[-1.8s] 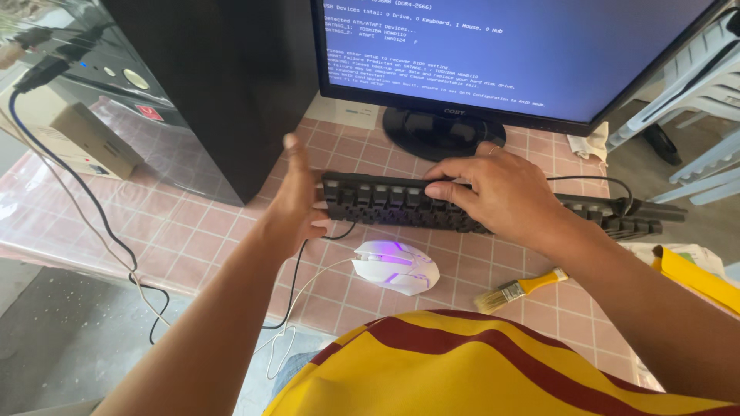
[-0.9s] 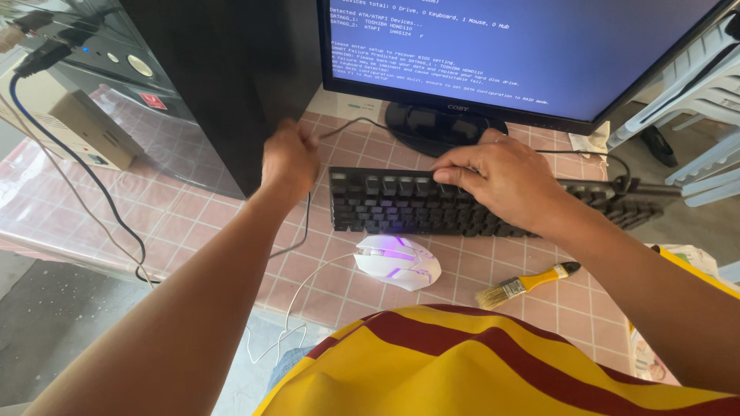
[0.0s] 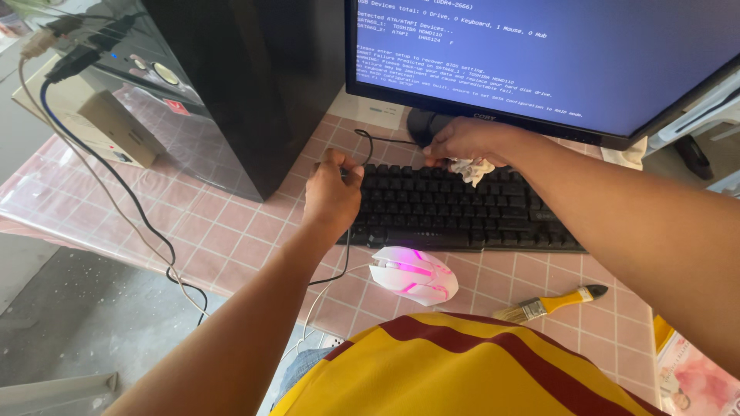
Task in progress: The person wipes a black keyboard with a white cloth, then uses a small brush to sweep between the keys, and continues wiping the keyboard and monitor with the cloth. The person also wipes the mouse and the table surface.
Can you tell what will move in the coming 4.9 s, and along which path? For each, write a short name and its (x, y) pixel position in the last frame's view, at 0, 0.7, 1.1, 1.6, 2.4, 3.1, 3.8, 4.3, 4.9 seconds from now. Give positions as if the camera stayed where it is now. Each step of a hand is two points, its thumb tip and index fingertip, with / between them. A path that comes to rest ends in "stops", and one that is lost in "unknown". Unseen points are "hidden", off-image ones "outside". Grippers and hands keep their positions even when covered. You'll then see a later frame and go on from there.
black keyboard: (465, 210) (466, 209) (468, 207) (494, 270) stops
white light-up mouse: (414, 275) (414, 275) (414, 275) (414, 275) (433, 251) (446, 301) (424, 292) stops
crumpled white cloth: (472, 170) (607, 262) (572, 211) (515, 199) (548, 230) stops
left hand: (362, 170)/(354, 166) (345, 163)/(338, 161) (362, 176)/(344, 155) (397, 306)/(387, 243) (342, 270)/(414, 263) (339, 356)/(363, 347) (380, 359)/(359, 340) (378, 357)/(357, 336) (377, 360)/(353, 333)
right hand: (424, 155)/(430, 164) (587, 211)/(597, 234) (591, 182)/(601, 188) (509, 234)/(514, 208) (421, 336)/(456, 259) (424, 391)/(444, 335) (418, 340)/(407, 297) (420, 336)/(406, 300) (420, 334)/(407, 298)

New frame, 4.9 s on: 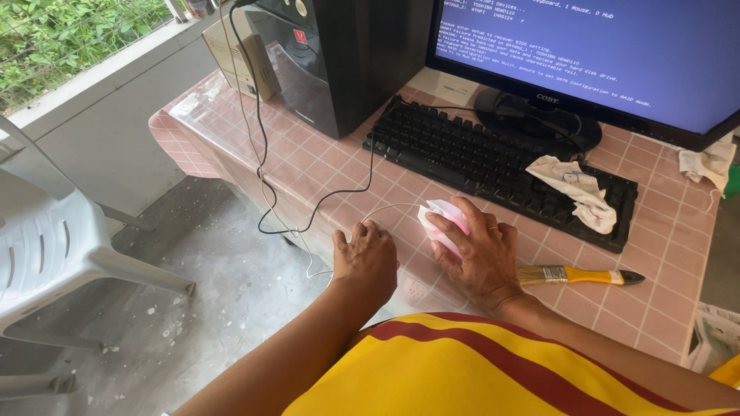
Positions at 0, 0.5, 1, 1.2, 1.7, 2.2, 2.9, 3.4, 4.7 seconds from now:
crumpled white cloth: (576, 192) (576, 192) (576, 192) (576, 192) (576, 192) (576, 192) (576, 192) (506, 203) (512, 230)
yellow-handled paintbrush: (575, 275) (575, 275) (575, 275) (575, 275) (575, 275) (575, 275) (575, 275) (575, 275) (530, 235)
right hand: (434, 249)/(430, 218) (435, 249)/(436, 208) (436, 248)/(442, 207) (436, 247)/(443, 206) (435, 249)/(446, 205) (435, 249)/(447, 205) (519, 197)/(528, 170) (520, 217)/(522, 206) (572, 263)/(573, 248)

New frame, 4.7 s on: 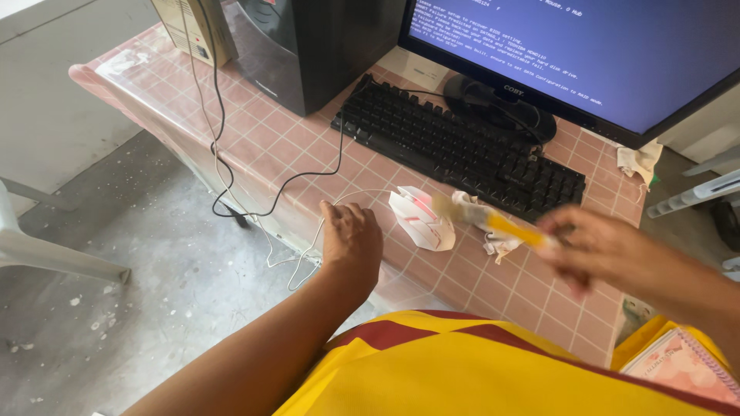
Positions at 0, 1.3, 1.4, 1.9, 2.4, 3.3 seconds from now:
white light-up mouse: (422, 218) (422, 218) (422, 218) (422, 218) (434, 206) (435, 222)
crumpled white cloth: (490, 231) (490, 231) (490, 231) (490, 231) (490, 231) (518, 277)
yellow-handled paintbrush: (503, 225) (477, 194) (434, 174) (501, 200) (558, 220) (607, 225)
left hand: (364, 253)/(355, 217) (355, 247)/(353, 213) (358, 243)/(353, 210) (357, 245)/(353, 214) (456, 238)/(462, 189) (504, 318)/(508, 289)
right hand: (543, 253)/(542, 239) (470, 203)/(480, 195) (444, 189)/(452, 180) (503, 214)/(514, 208) (558, 237)/(567, 228) (617, 242)/(621, 232)

